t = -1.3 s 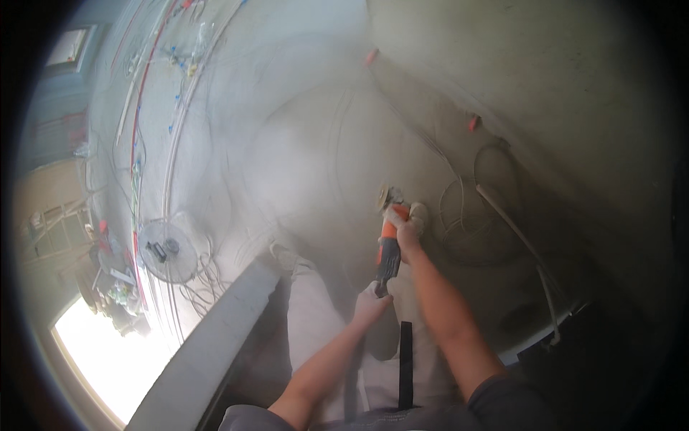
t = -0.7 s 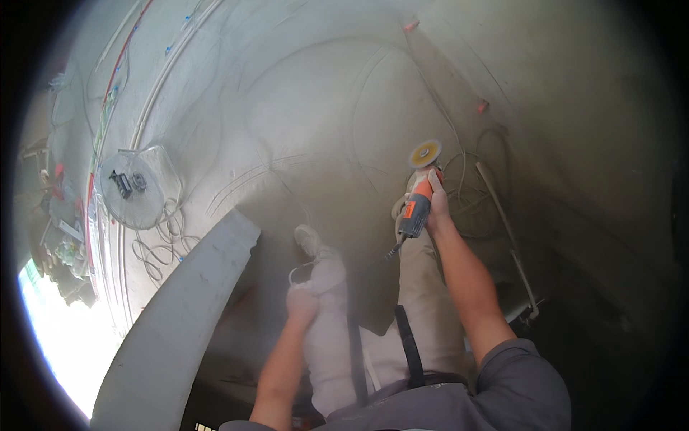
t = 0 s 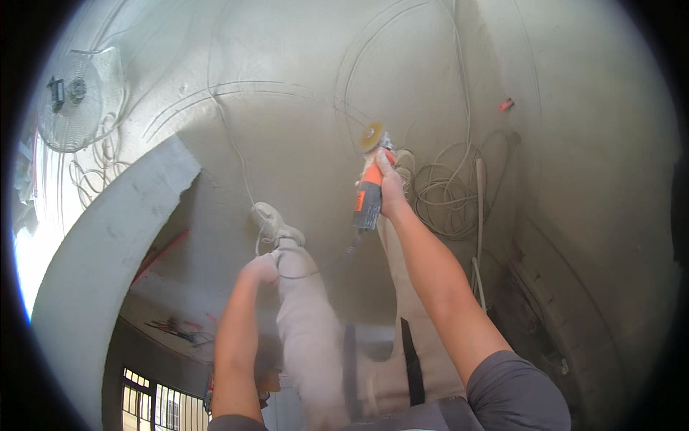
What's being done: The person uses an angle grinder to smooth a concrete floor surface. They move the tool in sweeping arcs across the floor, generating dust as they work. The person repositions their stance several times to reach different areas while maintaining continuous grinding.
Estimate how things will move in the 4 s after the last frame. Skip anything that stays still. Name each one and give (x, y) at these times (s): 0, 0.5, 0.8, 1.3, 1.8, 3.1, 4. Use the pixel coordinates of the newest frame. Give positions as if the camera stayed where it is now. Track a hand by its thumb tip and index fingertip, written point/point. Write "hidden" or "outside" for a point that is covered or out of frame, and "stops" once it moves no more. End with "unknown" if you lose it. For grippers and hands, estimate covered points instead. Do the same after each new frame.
orange and black corded angle grinder: (370, 183) (368, 172) (369, 161) (372, 174) (373, 163) (363, 122) (367, 146)
left hand: (276, 276)/(279, 252) (391, 200)/(372, 200) (393, 187)/(377, 189) (389, 199)/(376, 200) (387, 191)/(378, 192) (372, 157)/(360, 152) (380, 179)/(371, 176)
right hand: (382, 151)/(369, 162) (360, 157)/(361, 160) (359, 146)/(364, 148) (365, 159)/(372, 159) (363, 149)/(375, 148) (359, 104)/(364, 106) (359, 131)/(370, 130)

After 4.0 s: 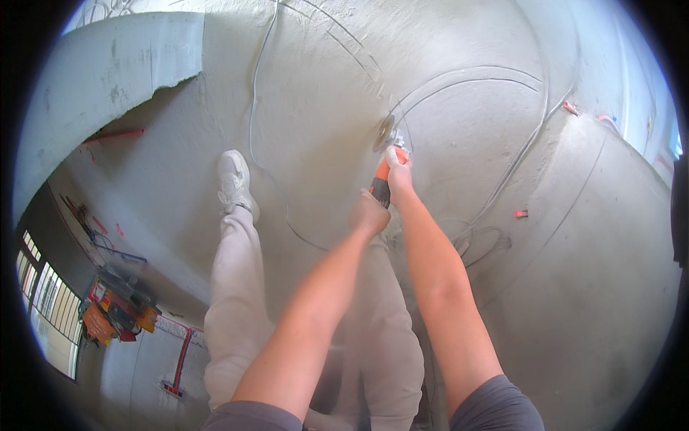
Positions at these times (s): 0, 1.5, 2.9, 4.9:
orange and black corded angle grinder: (385, 165) (381, 175) (402, 136) (417, 121)
left hand: (378, 207)/(369, 197) (377, 218)/(369, 204) (389, 173)/(375, 159) (405, 156)/(391, 139)
right hand: (389, 146)/(396, 150) (381, 157)/(388, 160) (412, 119)/(410, 127) (429, 104)/(425, 112)

